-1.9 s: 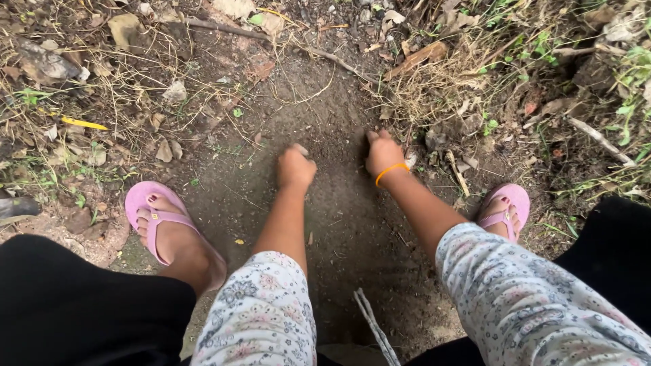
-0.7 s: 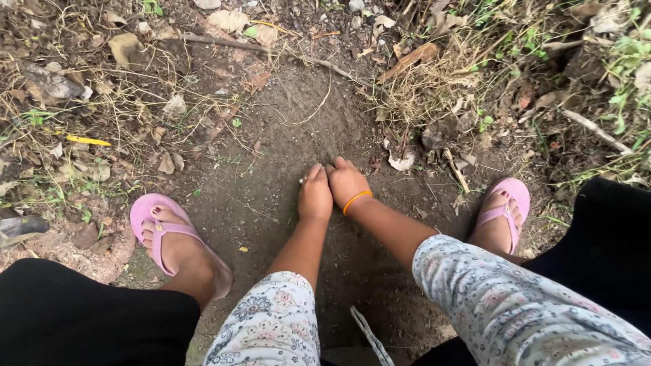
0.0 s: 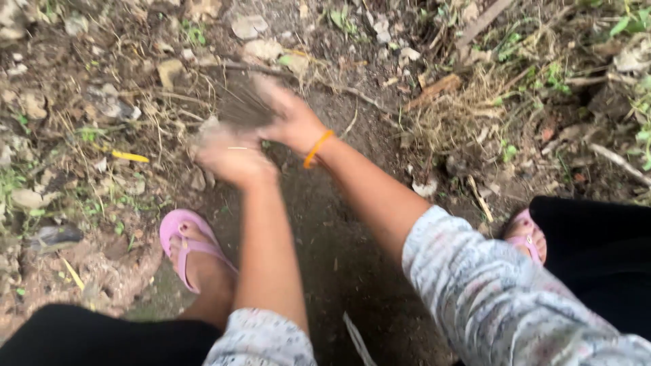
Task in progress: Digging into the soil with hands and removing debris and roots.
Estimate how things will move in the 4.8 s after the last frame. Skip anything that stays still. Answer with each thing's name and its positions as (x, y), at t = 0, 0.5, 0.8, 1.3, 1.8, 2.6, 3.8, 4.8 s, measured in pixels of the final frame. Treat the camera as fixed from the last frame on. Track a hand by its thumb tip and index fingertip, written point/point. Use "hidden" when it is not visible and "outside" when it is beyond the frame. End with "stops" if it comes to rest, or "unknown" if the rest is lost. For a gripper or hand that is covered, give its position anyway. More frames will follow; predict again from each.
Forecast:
long thin brown stick: (310, 81) (310, 81) (275, 95) (276, 92) (278, 106) (321, 126) (317, 79) hidden
tangle of dry roots and grass: (320, 130) (320, 130) (320, 130) (303, 120) (294, 139) (277, 140) (245, 155) (285, 134)
left hand: (210, 135)/(214, 121) (292, 181)/(246, 141) (288, 169)/(258, 139) (299, 125)/(292, 118) (307, 134)/(310, 132) (272, 145)/(275, 141) (237, 160)/(240, 156) (272, 150)/(280, 134)
right hand: (263, 136)/(256, 79) (355, 150)/(348, 85) (333, 130)/(339, 112) (334, 139)/(336, 132) (333, 151)/(332, 124) (327, 147)/(329, 127) (337, 131)/(333, 119) (279, 154)/(290, 97)

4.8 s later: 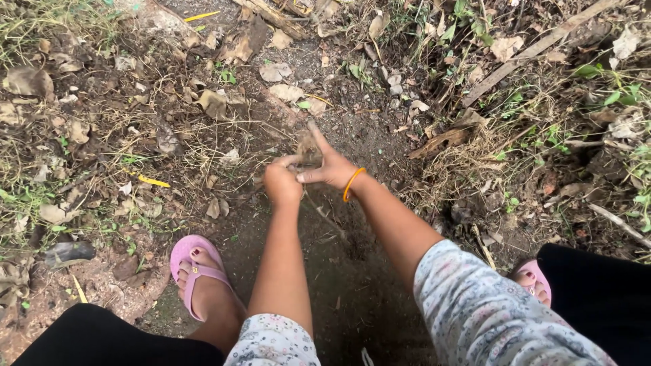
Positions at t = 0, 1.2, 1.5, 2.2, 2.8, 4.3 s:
tangle of dry roots and grass: (305, 158) (251, 184) (295, 178) (288, 180) (247, 165) hidden
left hand: (290, 171)/(299, 157) (251, 182)/(255, 175) (284, 185)/(290, 167) (294, 172)/(300, 174) (218, 138)/(149, 114) (397, 216)/(396, 197)
right hand: (298, 175)/(312, 125) (292, 238)/(284, 233) (297, 168)/(295, 163) (298, 170)/(290, 156) (281, 185)/(278, 160) (403, 223)/(397, 215)

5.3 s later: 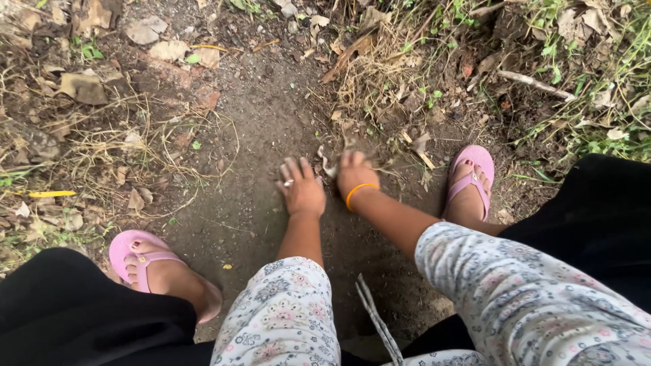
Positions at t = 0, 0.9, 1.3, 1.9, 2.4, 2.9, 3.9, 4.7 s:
short pale stick: (419, 150) (419, 150) (419, 150) (419, 150) (419, 150) (419, 150) (419, 150) (343, 187)
small wad of dry grass: hidden (310, 158) (303, 143) (272, 164) hidden hidden hidden hidden
left hand: (319, 178)/(298, 159) (317, 186)/(301, 144) (295, 163)/(295, 168) (276, 183)/(275, 178) (50, 145)/outside (297, 190)/(292, 169) (321, 183)/(318, 180) (316, 174)/(317, 163)
right hand: (355, 180)/(355, 153) (322, 160)/(309, 132) (314, 170)/(312, 166) (291, 179)/(292, 164) (109, 118)/(66, 87) (309, 182)/(296, 165) (377, 144)/(375, 127) (333, 167)/(324, 145)

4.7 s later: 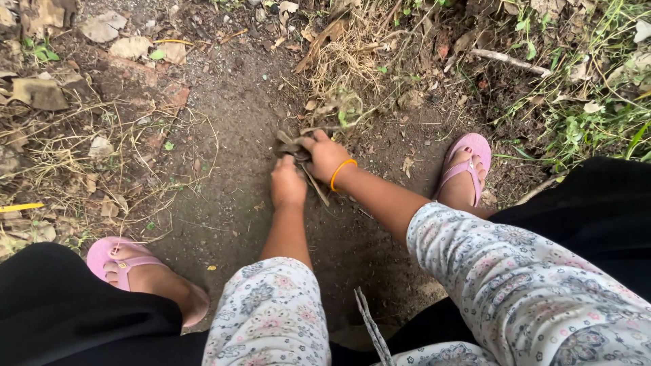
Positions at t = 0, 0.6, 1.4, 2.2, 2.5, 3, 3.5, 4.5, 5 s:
short pale stick: (315, 185) (332, 175) (306, 141) (297, 130) (282, 136) (274, 104) (213, 117) hidden hidden
tan oval dry leaf: hidden hidden (235, 131) (271, 143) (268, 143) (269, 131) (207, 143) hidden hidden
left hand: (294, 172)/(294, 161) (315, 164)/(309, 148) (292, 166)/(276, 140) (284, 160)/(253, 123) (280, 175)/(277, 147) (278, 147)/(271, 127) (227, 150)/(227, 144) (303, 184)/(277, 159) (300, 189)/(295, 197)
right hand: (309, 163)/(298, 141) (358, 141)/(351, 132) (308, 157)/(297, 134) (323, 179)/(318, 126) (315, 155)/(303, 143) (304, 141)/(301, 121) (235, 147)/(247, 140) (301, 169)/(288, 158) (326, 189)/(316, 191)

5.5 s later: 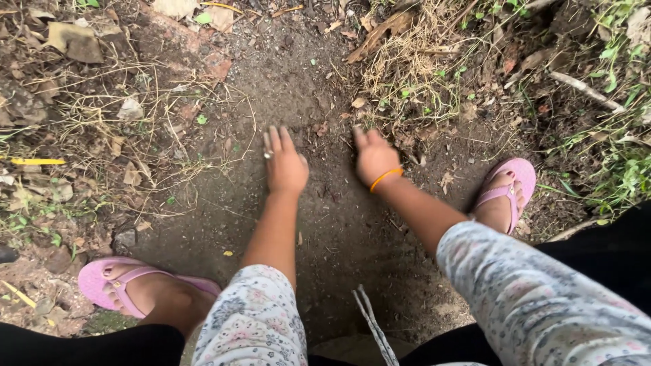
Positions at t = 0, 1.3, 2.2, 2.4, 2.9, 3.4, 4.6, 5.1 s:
clump of dead leaves and twigs: hidden hidden hidden hidden hidden (391, 162) (346, 154) (349, 159)
left hand: (294, 154)/(280, 122) (314, 156)/(315, 142) (230, 114)/(196, 100) (313, 160)/(298, 133) (363, 167)/(358, 135) (372, 169)/(372, 170) (338, 168)/(328, 155) (323, 171)/(329, 143)
right hand: (373, 159)/(359, 128) (328, 157)/(320, 151) (270, 137)/(246, 116) (337, 150)/(327, 136) (381, 162)/(374, 144) (398, 165)/(396, 153) (425, 197)/(426, 183) (374, 167)/(376, 147)

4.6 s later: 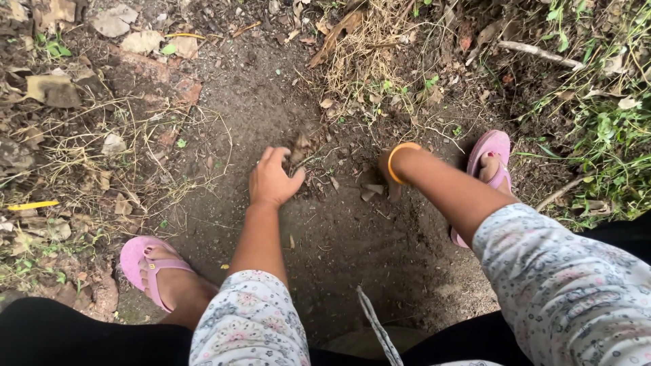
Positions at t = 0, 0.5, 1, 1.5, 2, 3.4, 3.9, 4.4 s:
clump of dead leaves and twigs: (307, 155) (314, 158) (308, 149) (305, 160) (297, 166) hidden hidden hidden
tuft of green weeds: hidden hidden hidden hidden hidden (392, 94) (354, 122) (352, 130)
left hand: (300, 170)/(290, 158) (289, 175)/(291, 145) (295, 175)/(299, 151) (308, 189)/(298, 151) (292, 175)/(295, 173) (325, 196)/(305, 156) (322, 168)/(323, 142) (334, 181)/(326, 152)
right hand: (396, 185)/(397, 170) (340, 162)/(339, 142) (334, 156)/(321, 135) (325, 182)/(307, 151) (305, 169)/(296, 160) (369, 142)/(377, 117) (340, 175)/(332, 161) (372, 149)/(360, 117)

